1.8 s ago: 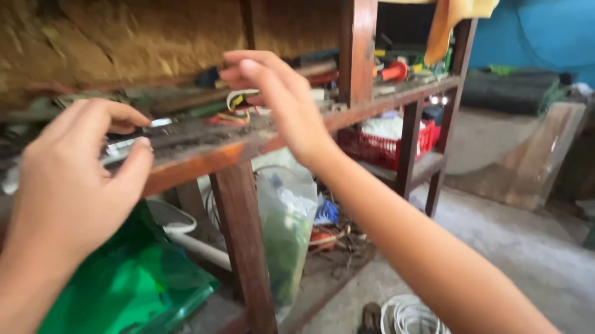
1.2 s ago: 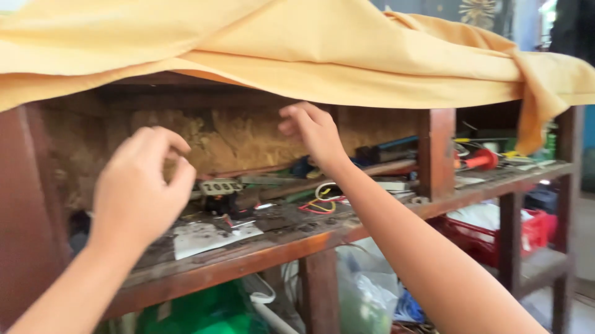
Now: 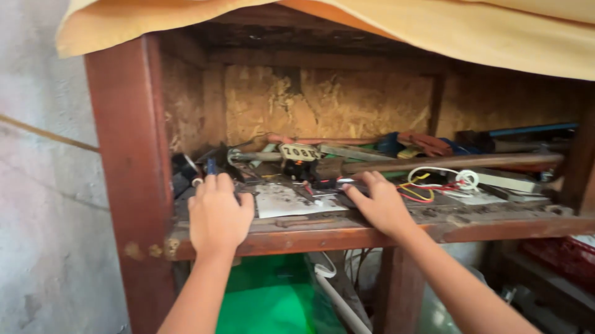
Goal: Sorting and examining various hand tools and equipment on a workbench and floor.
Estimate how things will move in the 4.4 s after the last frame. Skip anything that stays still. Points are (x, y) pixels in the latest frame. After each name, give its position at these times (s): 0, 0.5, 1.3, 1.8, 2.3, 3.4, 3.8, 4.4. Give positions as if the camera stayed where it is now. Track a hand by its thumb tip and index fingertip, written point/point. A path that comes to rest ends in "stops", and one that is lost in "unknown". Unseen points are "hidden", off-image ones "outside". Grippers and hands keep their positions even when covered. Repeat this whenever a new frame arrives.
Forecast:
black headlamp with strap: (299, 168) (296, 165) (298, 159) (300, 164) (297, 169) (386, 196) (494, 312) outside
left hand: (241, 192)/(228, 189) (238, 184)/(229, 187) (237, 185)/(229, 189) (236, 186)/(227, 190) (235, 186)/(225, 188) (373, 229)/(364, 169) outside/(472, 297) outside
right hand: (347, 188)/(355, 177) (307, 161)/(310, 157) (303, 139)/(300, 139) (295, 164)/(310, 148) (307, 159)/(314, 153) (434, 170)/(393, 172) (554, 303)/(505, 302) outside

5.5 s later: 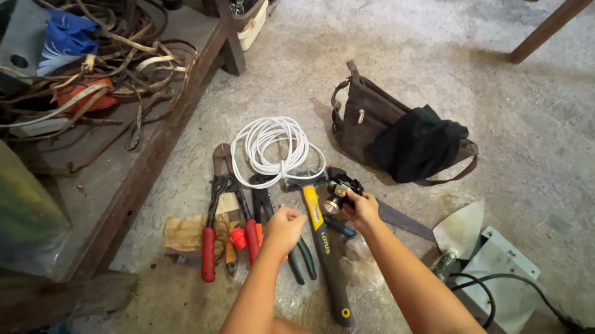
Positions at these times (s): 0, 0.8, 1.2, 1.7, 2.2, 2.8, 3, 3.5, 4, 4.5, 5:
left hand: (303, 217)/(298, 218) (290, 201)/(289, 200) (115, 147)/(125, 137) unknown
right hand: (347, 190)/(353, 191) (341, 189)/(352, 186) (280, 75)/(277, 62) unknown

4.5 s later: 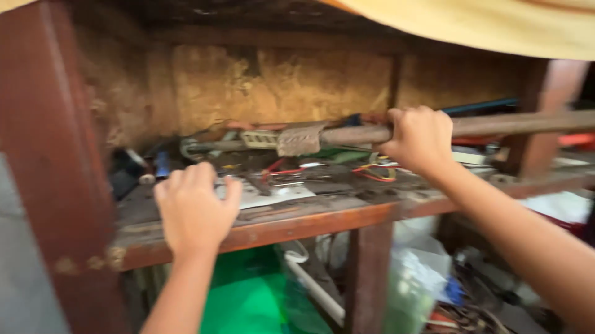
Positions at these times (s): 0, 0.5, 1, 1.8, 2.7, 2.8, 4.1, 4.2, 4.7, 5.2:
rusty axe with wooden handle: (446, 128) outside outside hidden hidden hidden hidden hidden hidden hidden
left hand: (227, 177)/(211, 183) (236, 189)/(222, 191) (470, 274)/(474, 255) outside unknown
right hand: (374, 146)/(385, 126) (497, 216)/(516, 194) outside unknown

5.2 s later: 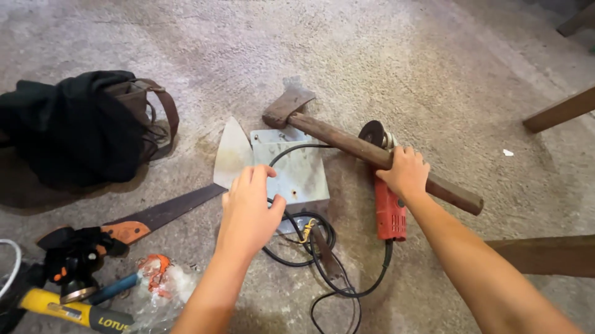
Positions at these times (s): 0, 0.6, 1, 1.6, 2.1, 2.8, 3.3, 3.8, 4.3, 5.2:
rusty axe with wooden handle: (367, 152) (366, 165) (366, 165) hidden hidden hidden hidden hidden hidden hidden
left hand: (279, 197)/(271, 175) (213, 205)/(198, 182) outside unknown
right hand: (378, 174)/(395, 153) (292, 159)/(304, 130) (96, 136)/(96, 111) unknown

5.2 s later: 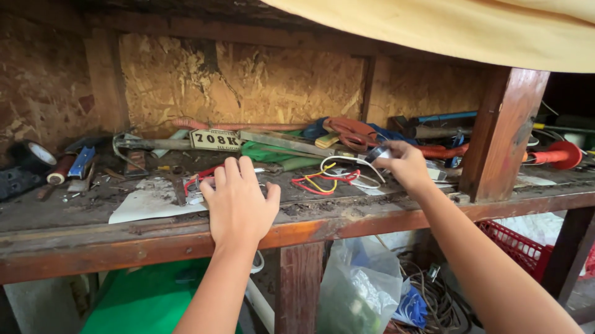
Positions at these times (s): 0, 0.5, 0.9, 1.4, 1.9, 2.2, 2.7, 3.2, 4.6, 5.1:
small round black and silver metal part: (378, 154) (372, 139) (355, 155) (396, 158) (403, 265) outside outside outside hidden outside
left hand: (272, 183)/(246, 169) (273, 187)/(248, 172) (270, 185)/(246, 168) (274, 187)/(262, 181) (298, 211)/(290, 196) (371, 316)/(367, 312) outside outside outside outside
right hand: (376, 163)/(381, 146) (368, 154)/(367, 135) (343, 171)/(360, 145) (375, 162)/(399, 151) (382, 273)/(409, 254) outside outside outside outside outside

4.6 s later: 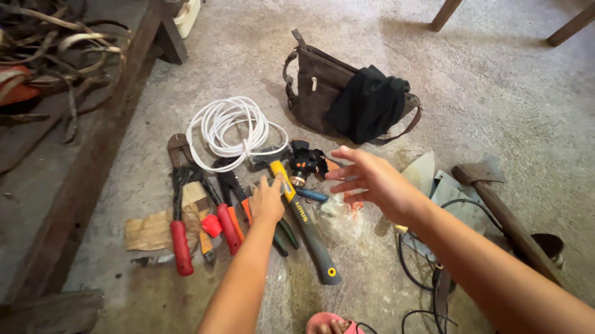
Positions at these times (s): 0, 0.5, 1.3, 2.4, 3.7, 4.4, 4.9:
left hand: (276, 203)/(279, 174) (235, 154)/(217, 121) unknown
right hand: (348, 151)/(331, 156) (308, 101)/(279, 107) unknown

